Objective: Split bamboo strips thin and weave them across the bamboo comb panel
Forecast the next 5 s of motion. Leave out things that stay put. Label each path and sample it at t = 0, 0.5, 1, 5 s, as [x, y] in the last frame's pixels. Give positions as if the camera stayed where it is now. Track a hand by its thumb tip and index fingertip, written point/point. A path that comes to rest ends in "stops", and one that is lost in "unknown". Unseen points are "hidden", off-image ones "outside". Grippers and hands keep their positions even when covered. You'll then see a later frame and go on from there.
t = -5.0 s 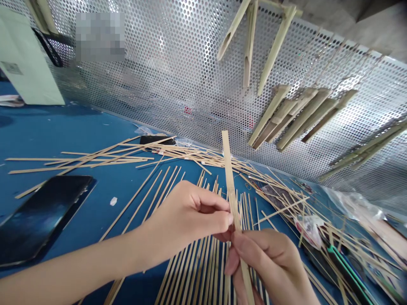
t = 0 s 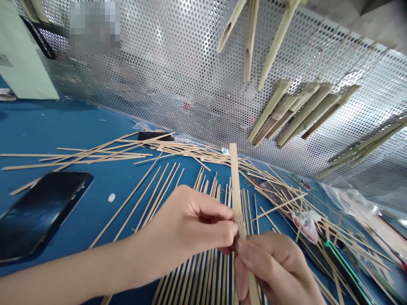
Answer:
left hand: [232, 232]/[247, 250] [232, 229]/[243, 251] [241, 218]/[254, 240] [221, 197]/[222, 217]

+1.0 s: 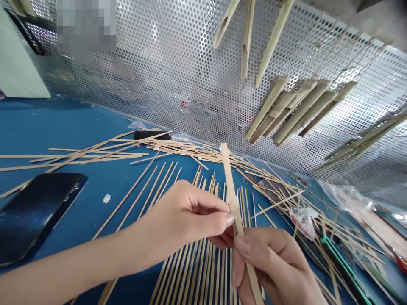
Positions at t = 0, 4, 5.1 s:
wide flat bamboo strip: [238, 224] hidden [237, 254]
thin bamboo strip: hidden [169, 246] [204, 230]
left hand: [236, 219]/[250, 241] [216, 198]/[217, 219] [215, 169]/[223, 164]
right hand: [240, 235]/[234, 285] [345, 202]/[358, 226] [194, 282]/[211, 279]

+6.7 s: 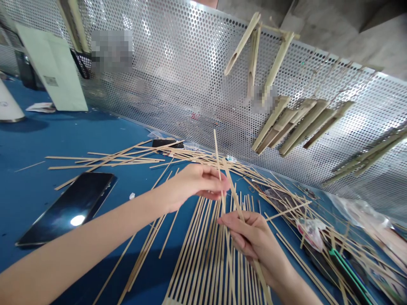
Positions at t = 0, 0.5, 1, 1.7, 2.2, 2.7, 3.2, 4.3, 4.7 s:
wide flat bamboo strip: [245, 232] [242, 226] [242, 227] [251, 223] [247, 222] [250, 221] [250, 221] [272, 223] [270, 223]
thin bamboo strip: [225, 212] [218, 200] [211, 191] [218, 169] [217, 171] [222, 170] [222, 174] [240, 219] [241, 214]
left hand: [232, 185]/[228, 184] [224, 175]/[221, 181] [208, 151]/[207, 154] [223, 170]/[229, 171] [223, 173]/[224, 173] [229, 174]/[225, 172] [226, 171]/[224, 177] [252, 213]/[245, 215] [250, 209]/[244, 212]
right hand: [223, 214]/[217, 226] [218, 214]/[218, 231] [217, 218]/[237, 248] [227, 216]/[228, 234] [222, 218]/[222, 236] [225, 212]/[223, 227] [228, 208]/[230, 230] [251, 197]/[254, 219] [244, 202]/[241, 208]

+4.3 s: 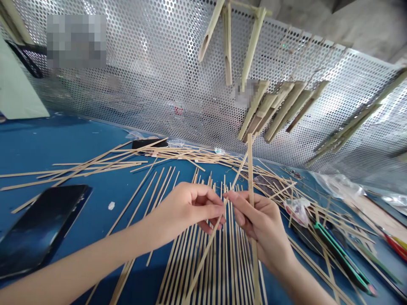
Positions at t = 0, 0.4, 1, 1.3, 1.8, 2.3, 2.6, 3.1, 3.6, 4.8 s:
wide flat bamboo strip: [252, 216] [251, 216] [252, 215] [252, 215] [251, 216] [256, 215] [263, 214] [261, 216] [265, 213] [282, 209]
thin bamboo strip: [219, 217] [221, 211] [223, 207] [223, 205] [221, 207] [226, 211] [228, 218] [226, 215] [241, 190] [237, 194]
left hand: [231, 209]/[225, 212] [229, 205]/[224, 209] [226, 218]/[225, 215] [227, 213]/[224, 216] [226, 206]/[220, 214] [234, 216]/[225, 216] [232, 229]/[224, 226] [230, 220]/[229, 216] [222, 193]/[221, 200] [205, 183]/[198, 184]
right hand: [230, 191]/[235, 214] [224, 198]/[222, 204] [225, 202]/[224, 209] [224, 202]/[226, 209] [223, 203]/[224, 213] [230, 202]/[231, 207] [241, 191]/[241, 196] [237, 185]/[235, 192] [244, 182]/[244, 197] [264, 171]/[259, 174]

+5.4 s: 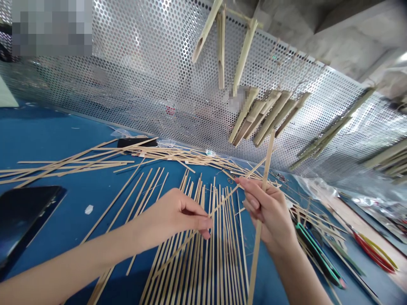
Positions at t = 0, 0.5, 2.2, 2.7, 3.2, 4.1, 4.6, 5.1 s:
wide flat bamboo strip: [261, 213] [266, 214] [294, 200] [260, 210] [244, 219] [197, 135] [213, 141] [216, 145]
thin bamboo strip: [215, 210] [215, 207] [242, 193] [187, 217] [114, 256] hidden hidden hidden
left hand: [216, 219]/[216, 232] [214, 216]/[215, 221] unknown
right hand: [240, 178]/[236, 182] [247, 177]/[244, 180] [285, 162]/[287, 164] [259, 164]/[243, 172] [232, 175]/[224, 180] [207, 205]/[205, 211] [214, 204]/[210, 208] [213, 209]/[210, 220]

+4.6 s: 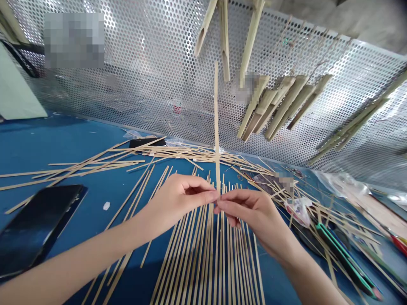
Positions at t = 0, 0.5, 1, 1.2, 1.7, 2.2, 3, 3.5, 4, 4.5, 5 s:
wide flat bamboo strip: [217, 136] [221, 140] [210, 141] [207, 140] [203, 136] [221, 134] [239, 128] [225, 160] [229, 162] [221, 164] [217, 164]
left hand: [221, 194]/[219, 201] [220, 198]/[221, 205] [216, 205]/[215, 216] [213, 207]/[214, 217] [214, 205]/[213, 213] [216, 201]/[215, 215] [217, 210]/[219, 222] [218, 206]/[212, 226] [216, 213]/[211, 230] [220, 201]/[219, 210] [218, 202]/[222, 210]
right hand: [219, 202]/[216, 206] [219, 207]/[216, 219] [221, 215]/[217, 224] [222, 217]/[219, 226] [222, 214]/[221, 226] [219, 206]/[217, 216] [219, 198]/[223, 211] [218, 203]/[219, 211] [220, 207]/[225, 222] [218, 218]/[228, 234] [218, 202]/[221, 202]

